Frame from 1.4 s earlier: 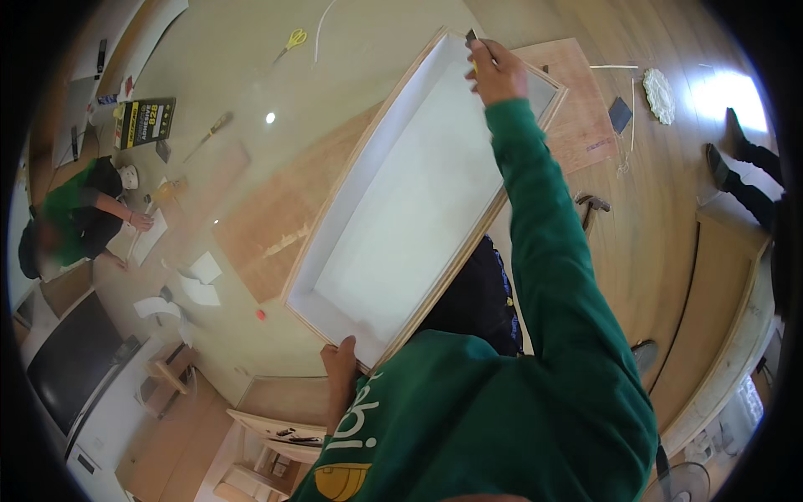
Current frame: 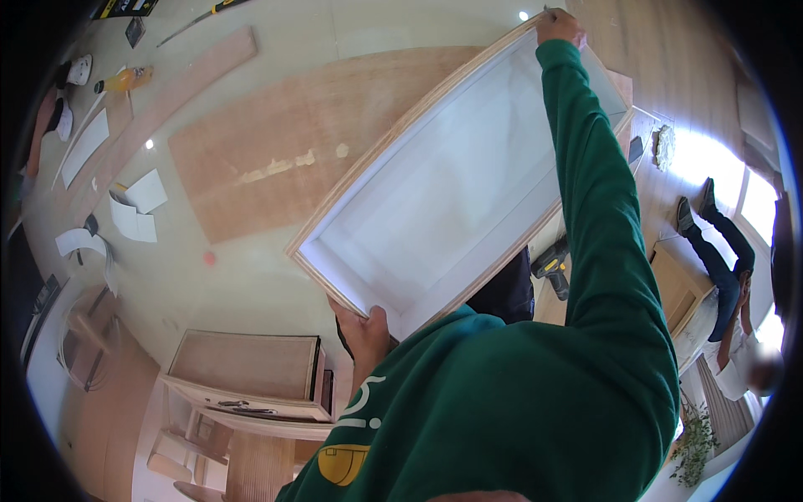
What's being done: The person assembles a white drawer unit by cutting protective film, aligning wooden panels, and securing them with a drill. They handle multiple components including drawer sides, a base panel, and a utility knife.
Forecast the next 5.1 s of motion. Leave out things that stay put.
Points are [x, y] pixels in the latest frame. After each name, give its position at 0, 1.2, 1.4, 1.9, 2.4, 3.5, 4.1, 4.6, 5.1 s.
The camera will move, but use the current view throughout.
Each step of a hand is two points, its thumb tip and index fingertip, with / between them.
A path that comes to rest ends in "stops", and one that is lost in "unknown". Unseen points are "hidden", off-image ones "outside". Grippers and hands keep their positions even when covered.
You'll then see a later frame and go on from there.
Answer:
white-lined wooden drawer: [452, 188] [465, 201] [444, 192] [458, 166] [457, 175] [451, 165] [452, 172] [466, 166] [450, 166]
yellow utility knife: [550, 16] [496, 84] [484, 100] [547, 9] [536, 13] hidden hidden [384, 229] hidden
left hand: [373, 312]/[334, 284] [380, 303]/[333, 273] [382, 304]/[332, 272] [349, 277]/[322, 253] [353, 286]/[327, 253] [353, 280]/[322, 248] [356, 282]/[332, 252] [357, 265]/[329, 236] [353, 286]/[322, 253]
right hand: [544, 14]/[547, 13] [337, 179]/[339, 170] [478, 60]/[478, 58] [543, 9]/[547, 13] [533, 13]/[535, 12] [514, 21]/[513, 21] [509, 18]/[511, 18] [330, 210]/[327, 210] [493, 27]/[494, 26]

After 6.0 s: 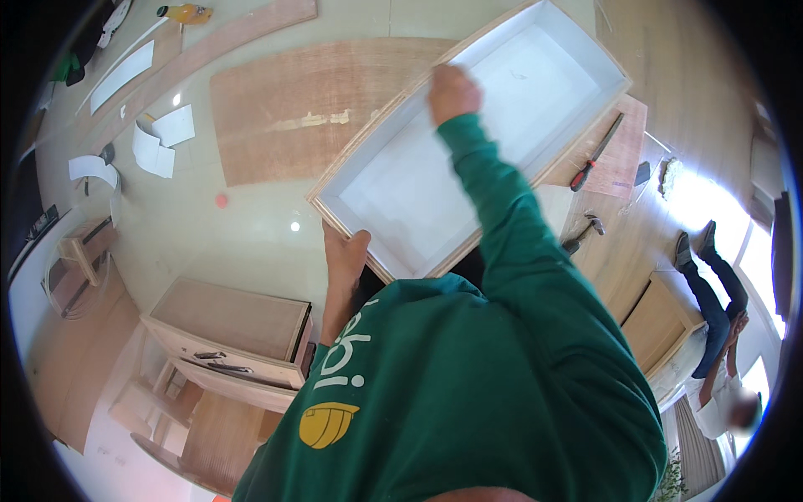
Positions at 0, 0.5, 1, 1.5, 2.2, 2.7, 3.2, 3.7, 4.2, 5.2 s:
white-lined wooden drawer: [454, 151] [453, 150] [466, 138] [464, 145] [466, 148] [467, 149] [457, 150] [456, 149] [457, 149] [460, 144]
yellow utility knife: hidden [440, 143] [466, 188] [409, 135] [424, 108] [428, 118] [434, 87] [455, 80] [470, 60] [485, 55]
left hand: [362, 234]/[341, 203] [369, 230]/[321, 207] [364, 199]/[341, 159] [341, 176]/[323, 153] [343, 180]/[334, 170] [344, 180]/[334, 169] [343, 183]/[334, 169] [339, 187]/[334, 172] [338, 188]/[331, 170] [334, 195]/[327, 176]
right hand: [438, 78]/[435, 77] [426, 94]/[424, 91] [470, 152]/[469, 142] [412, 149]/[418, 125] [423, 123]/[430, 105] [427, 123]/[433, 106] [434, 97]/[438, 81] [451, 88]/[456, 75] [469, 67]/[473, 55] [485, 57]/[487, 44]

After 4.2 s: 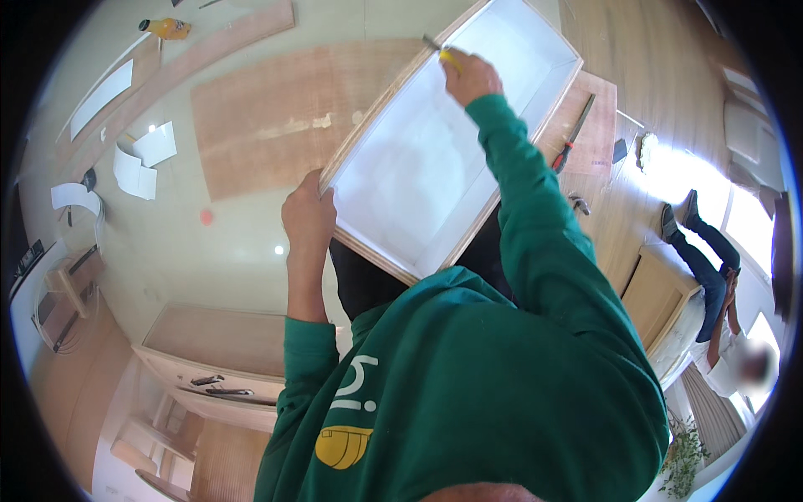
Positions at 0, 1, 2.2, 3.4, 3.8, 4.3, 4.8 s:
yellow utility knife: [444, 55] [458, 50] [479, 19] [482, 26] [497, 14] [493, 16] [515, 13]
right hand: [444, 62]/[446, 51] [458, 51]/[459, 40] [477, 22]/[479, 13] [481, 27]/[483, 18] [495, 15]/[496, 12] [495, 16]/[496, 10] [504, 8]/[506, 6]

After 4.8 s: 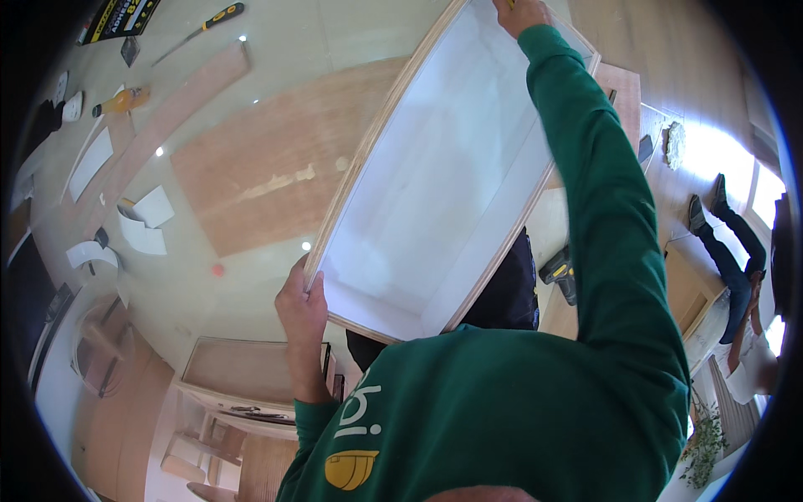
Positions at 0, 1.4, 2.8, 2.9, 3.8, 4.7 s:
white-lined wooden drawer: [444, 173] [440, 166] [440, 168] [446, 170] [436, 186] [433, 216]
yellow utility knife: [508, 4] outside outside outside hidden [535, 231]
left hand: [317, 275]/[307, 255] [318, 276]/[307, 257] [320, 275]/[312, 256] [320, 272]/[312, 254] [338, 281]/[303, 256] [406, 320]/[366, 307]
right hand: outside outside outside outside [504, 26]/[501, 7] [526, 237]/[532, 228]

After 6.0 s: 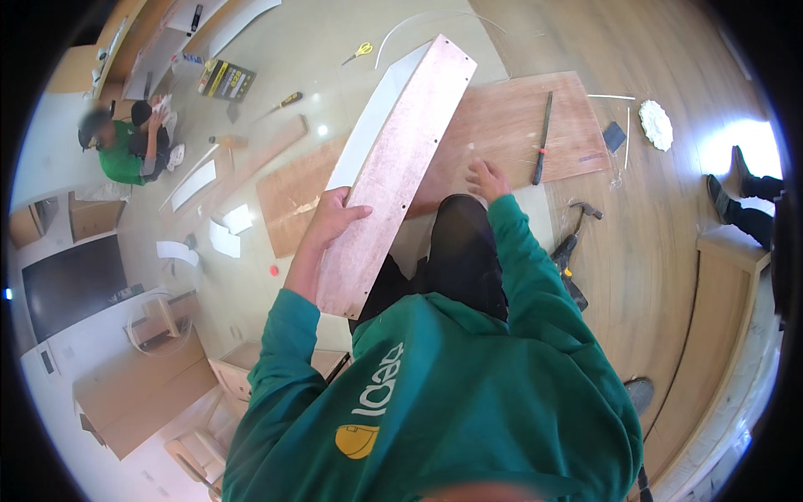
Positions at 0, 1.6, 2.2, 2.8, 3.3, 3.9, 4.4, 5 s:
white-lined wooden drawer: [391, 169] [284, 218] [278, 240] [323, 186] [332, 187] [328, 180] stops
left hand: [367, 213]/[363, 202] [327, 296]/[317, 281] [265, 262]/[266, 238] [311, 200]/[313, 190] [328, 211]/[336, 205] [376, 285]/[366, 274] [379, 294]/[387, 277] [396, 301]/[404, 305]
right hand: [477, 159]/[475, 161] [361, 43]/[394, 11] [434, 99]/[426, 51] [480, 144]/[483, 133] [476, 169]/[481, 162] [447, 244]/[451, 230] [377, 282]/[372, 264] [391, 266]/[386, 256]

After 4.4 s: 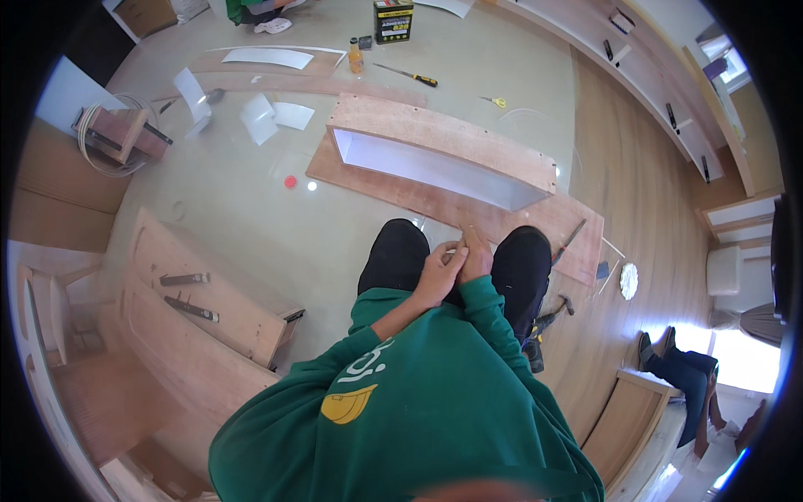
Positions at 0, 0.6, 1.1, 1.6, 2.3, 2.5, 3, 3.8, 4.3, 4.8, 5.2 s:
left hand: [464, 253]/[465, 248] [451, 274]/[448, 282] [453, 252]/[449, 261] [454, 255]/[441, 253] [448, 253]/[435, 243] [464, 262]/[449, 250] [468, 266]/[463, 267] [471, 264]/[462, 261] [470, 259]/[454, 249] [476, 260]/[465, 258] [480, 259]/[467, 251]
right hand: [459, 245]/[464, 230] [442, 249]/[441, 239] [444, 239]/[447, 232] [443, 237]/[446, 229] [442, 237]/[446, 229] [445, 235]/[449, 227] [448, 230]/[452, 226] [451, 229]/[454, 225] [449, 229]/[453, 225] [454, 224]/[454, 222] [458, 224]/[458, 222]

